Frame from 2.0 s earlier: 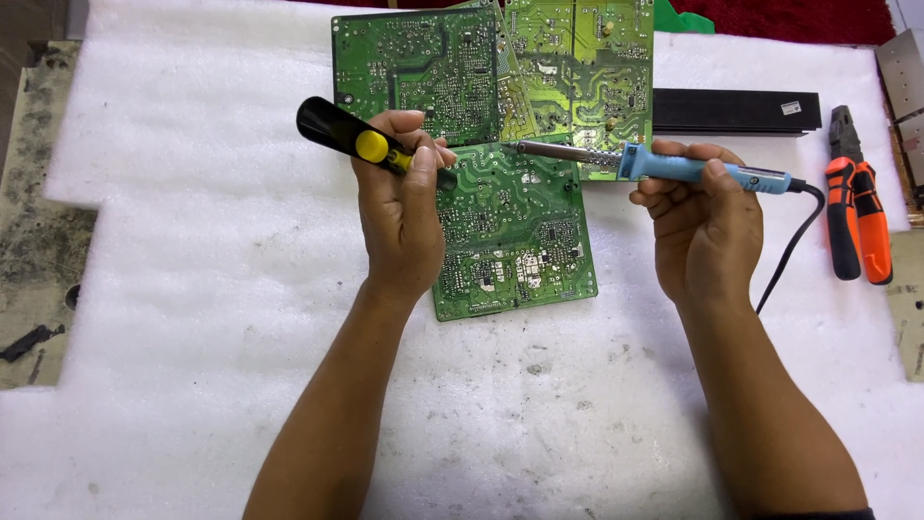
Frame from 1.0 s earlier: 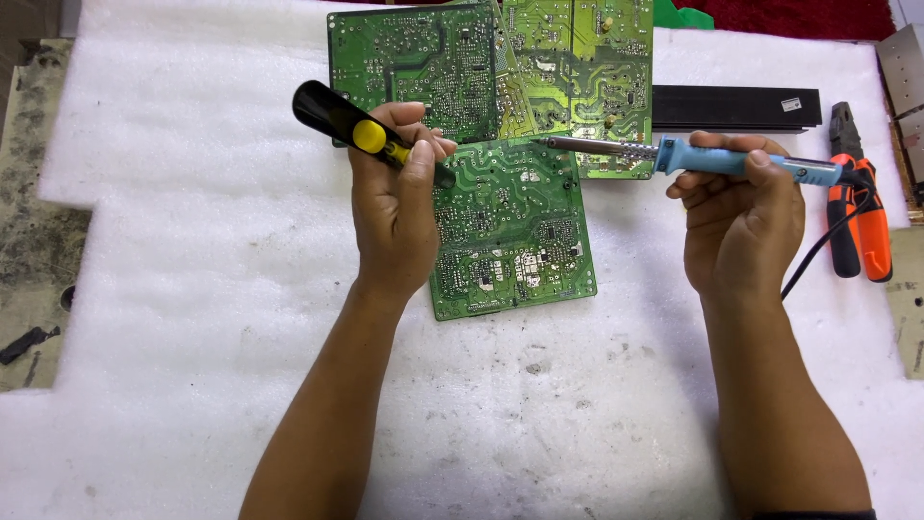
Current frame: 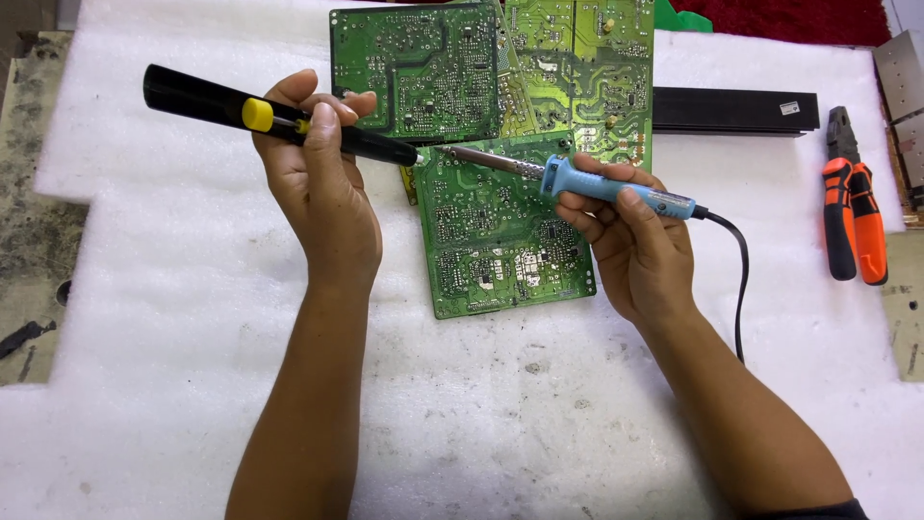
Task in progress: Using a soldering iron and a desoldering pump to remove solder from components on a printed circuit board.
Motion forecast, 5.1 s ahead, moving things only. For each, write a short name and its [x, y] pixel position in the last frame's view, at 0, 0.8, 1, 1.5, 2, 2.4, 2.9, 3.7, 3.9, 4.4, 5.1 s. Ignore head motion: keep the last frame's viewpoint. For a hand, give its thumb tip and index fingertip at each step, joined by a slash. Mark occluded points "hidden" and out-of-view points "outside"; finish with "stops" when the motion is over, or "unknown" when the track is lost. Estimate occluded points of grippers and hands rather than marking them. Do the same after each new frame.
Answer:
blue soldering iron: [573, 179] [586, 184] [579, 189] [660, 164] [599, 185] [567, 196] [600, 189] [635, 184] [633, 195] [650, 190] [641, 186]
black and yellow desoldering pump: [280, 121] [292, 126] [290, 125] [293, 125] [304, 128] [295, 128] [301, 130] [349, 142] [360, 143] [376, 141] [388, 144]
left hand: [322, 116]/[308, 87] [331, 121]/[319, 89] [330, 120]/[318, 88] [333, 120]/[320, 90] [340, 123]/[327, 93] [334, 121]/[320, 92] [341, 124]/[327, 93] [390, 136]/[377, 109] [403, 141]/[392, 110] [423, 145]/[421, 116] [434, 150]/[432, 121]
right hand: [624, 193]/[605, 173] [638, 198]/[622, 180] [630, 199]/[614, 183] [719, 175]/[704, 163] [649, 201]/[634, 181] [615, 210]/[599, 192] [647, 197]/[636, 182] [695, 181]/[671, 170] [695, 180]/[671, 172] [687, 174]/[684, 166] [688, 172]/[675, 166]

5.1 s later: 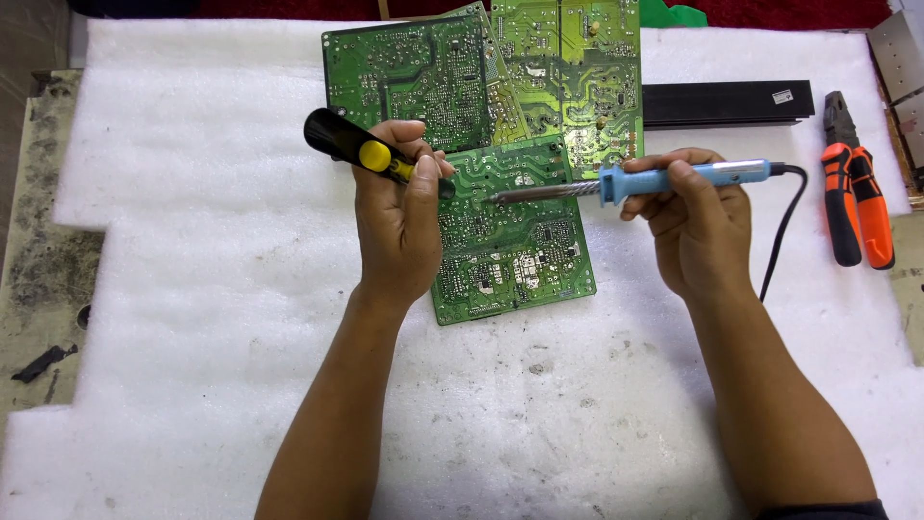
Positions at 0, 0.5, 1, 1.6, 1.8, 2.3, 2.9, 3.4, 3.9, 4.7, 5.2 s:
blue soldering iron: [635, 182] [627, 180] [665, 171] [662, 177] [659, 188] [649, 175] [647, 177] [676, 173] [656, 178] [661, 180] [648, 182]
black and yellow desoldering pump: [380, 157] [367, 153] [362, 157] [391, 161] [395, 162] [388, 160] [386, 159] [390, 159] [326, 161] [395, 203] [395, 205]
left hand: [425, 161]/[421, 132] [412, 154]/[409, 126] [398, 154]/[394, 129] [433, 165]/[427, 136] [438, 168]/[432, 138] [431, 162]/[425, 135] [430, 162]/[424, 134] [432, 164]/[429, 136] [373, 140]/[356, 137] [428, 214]/[413, 214] [428, 214]/[413, 215]
right hand: [681, 165]/[669, 161] [675, 163]/[661, 159] [707, 150]/[692, 147] [690, 158]/[691, 160] [682, 173]/[686, 169] [691, 146]/[678, 161] [689, 147]/[675, 162] [721, 143]/[712, 152] [696, 150]/[685, 161] [699, 146]/[696, 159] [690, 148]/[680, 163]

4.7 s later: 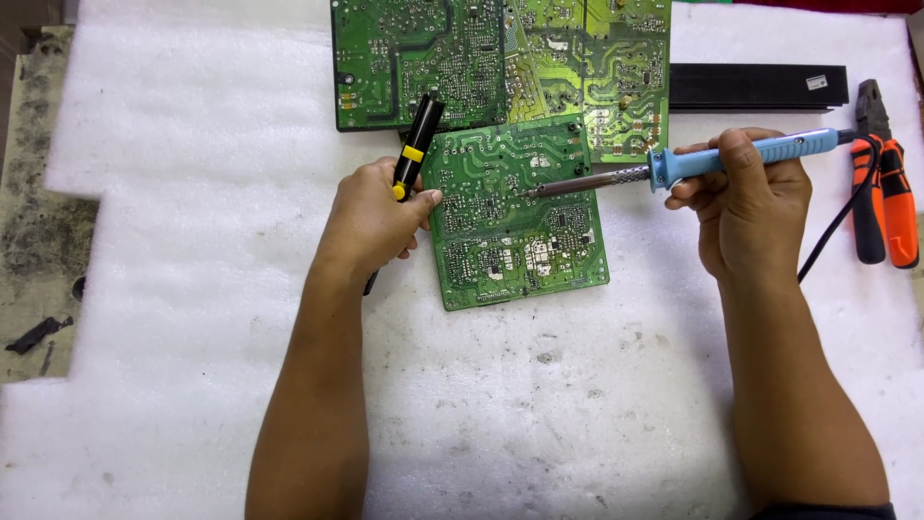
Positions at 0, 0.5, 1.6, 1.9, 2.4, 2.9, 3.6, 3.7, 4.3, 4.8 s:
blue soldering iron: [684, 166] [668, 168] [691, 171] [690, 173] [691, 175] [698, 193] [698, 184] [695, 200] [685, 172] [678, 164]
black and yellow desoldering pump: [403, 181] [403, 182] [399, 186] [399, 185] [397, 188] [400, 187] [400, 186] [399, 188] [401, 186] [308, 103]
left hand: [437, 194]/[422, 192] [437, 193]/[422, 194] [437, 194]/[422, 198] [436, 193]/[421, 198] [434, 195]/[421, 201] [435, 195]/[422, 199] [433, 197]/[423, 202] [434, 197]/[424, 203] [434, 196]/[423, 200] [366, 109]/[355, 76]
right hand: [729, 131]/[724, 145] [717, 134]/[704, 149] [734, 145]/[732, 152] [733, 149]/[729, 154] [735, 146]/[732, 154] [714, 177]/[720, 174] [727, 167]/[723, 164] [711, 194]/[710, 186] [724, 143]/[700, 158] [723, 145]/[703, 151]

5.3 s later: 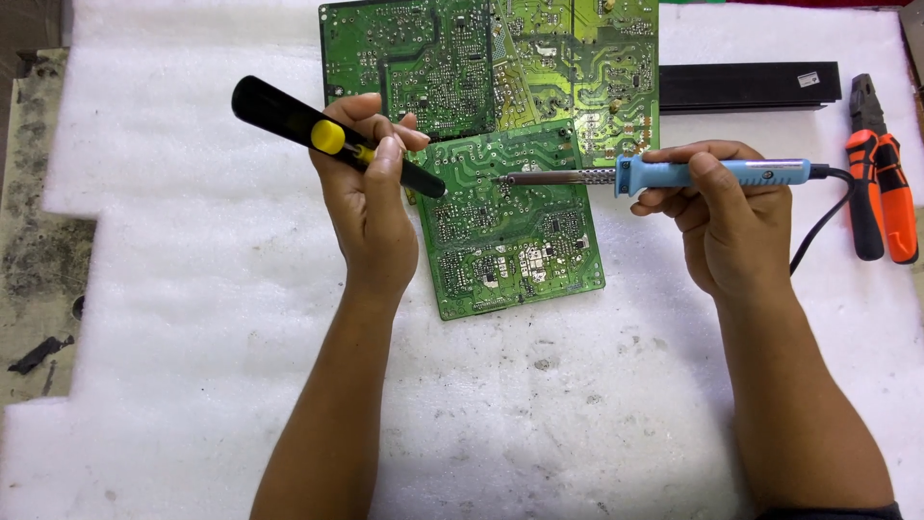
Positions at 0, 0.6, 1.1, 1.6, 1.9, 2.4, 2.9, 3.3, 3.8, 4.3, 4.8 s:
blue soldering iron: [658, 175] [659, 175] [665, 168] [673, 170] [690, 184] [658, 181] [683, 172] [653, 169] stops
black and yellow desoldering pump: [341, 143] [391, 148] [393, 146] [392, 145] [389, 144] [390, 144] [390, 144] [380, 135] [357, 132] [309, 141] [401, 191]
left hand: [387, 143]/[375, 111] [436, 156]/[435, 119] [437, 158]/[439, 124] [436, 158]/[441, 126] [435, 156]/[439, 124] [436, 159]/[441, 124] [435, 158]/[439, 123] [426, 152]/[424, 100] [409, 139]/[392, 73] [367, 134]/[351, 120] [426, 210]/[410, 194]
right hand: [696, 156]/[679, 157] [699, 153]/[682, 159] [714, 144]/[690, 155] [720, 140]/[690, 153] [740, 136]/[714, 157] [709, 142]/[682, 161] [740, 131]/[710, 149] [713, 138]/[671, 157] [723, 137]/[697, 147] [700, 148]/[690, 144] [705, 144]/[693, 146]

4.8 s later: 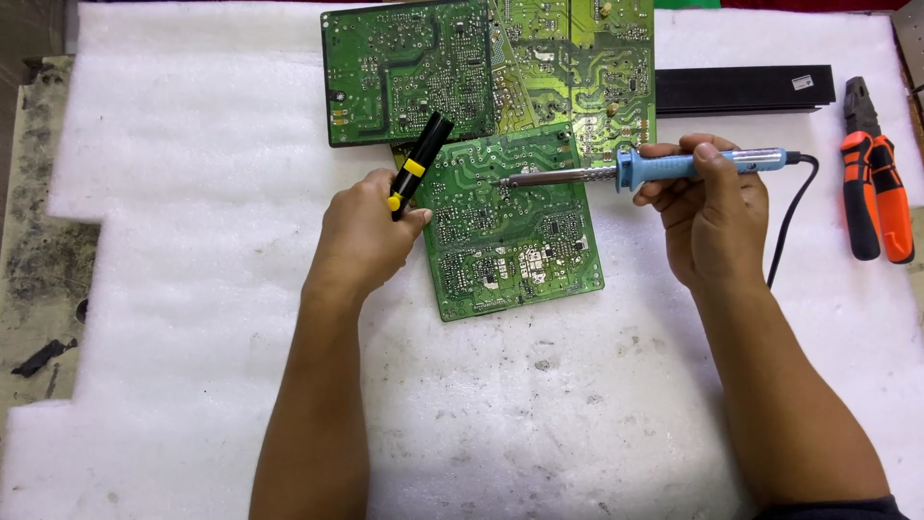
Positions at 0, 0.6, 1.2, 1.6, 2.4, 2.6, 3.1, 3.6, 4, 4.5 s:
blue soldering iron: [648, 169] [663, 174] [690, 159] [654, 172] [642, 174] [645, 171] [599, 208] [595, 206] [584, 201] [586, 213]
left hand: [425, 212]/[408, 197] [425, 214]/[411, 208] [424, 214]/[407, 208] [423, 215]/[409, 206] [424, 215]/[409, 205] [417, 217]/[405, 195] [415, 216]/[403, 193] [412, 213]/[413, 195] [409, 210]/[414, 199] [408, 203]/[414, 196]
right hand: [699, 146]/[687, 148] [713, 143]/[698, 145] [739, 131]/[724, 135] [706, 142]/[689, 145] [692, 146]/[676, 152] [704, 145]/[682, 144] [646, 203]/[632, 190] [646, 200]/[633, 185] [640, 199]/[625, 187] [642, 202]/[624, 190]

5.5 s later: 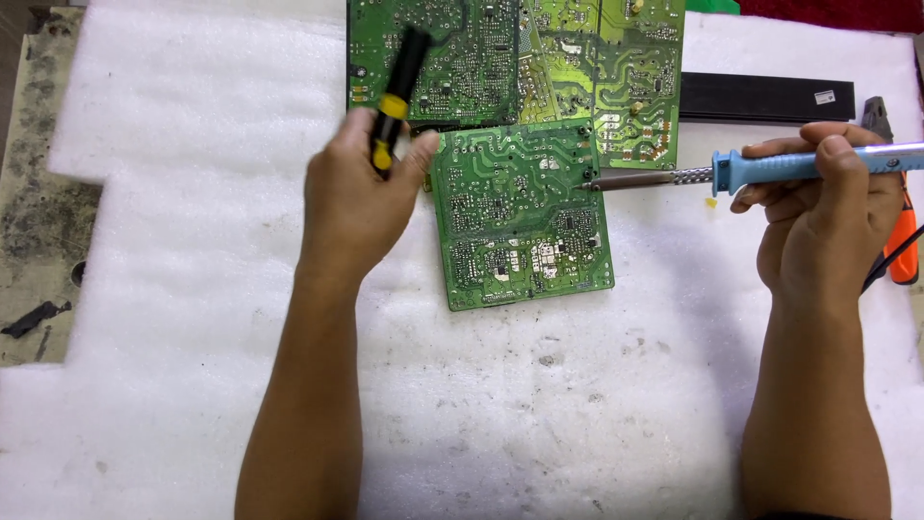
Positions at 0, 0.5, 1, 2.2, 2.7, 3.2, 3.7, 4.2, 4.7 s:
blue soldering iron: [756, 169] [733, 134] [698, 16] [689, 155] [701, 156] [694, 159] stops
black and yellow desoldering pump: [387, 136] [383, 112] [398, 114] [412, 126] [416, 132] [410, 131] [408, 130] [420, 137] [409, 156]
left hand: [430, 144]/[406, 139] [423, 121]/[434, 94] [436, 125]/[448, 97] [470, 145]/[465, 117] [469, 147]/[469, 120] [461, 142]/[464, 119] [459, 144]/[462, 119] [468, 147]/[471, 128] [456, 156]/[464, 156]
right hand: [826, 139]/[807, 138] [791, 94]/[771, 104] outside [740, 128]/[719, 121] [761, 121]/[736, 118] [752, 125]/[724, 122] [748, 124]/[726, 124] [739, 126]/[722, 126] [738, 131]/[733, 135]

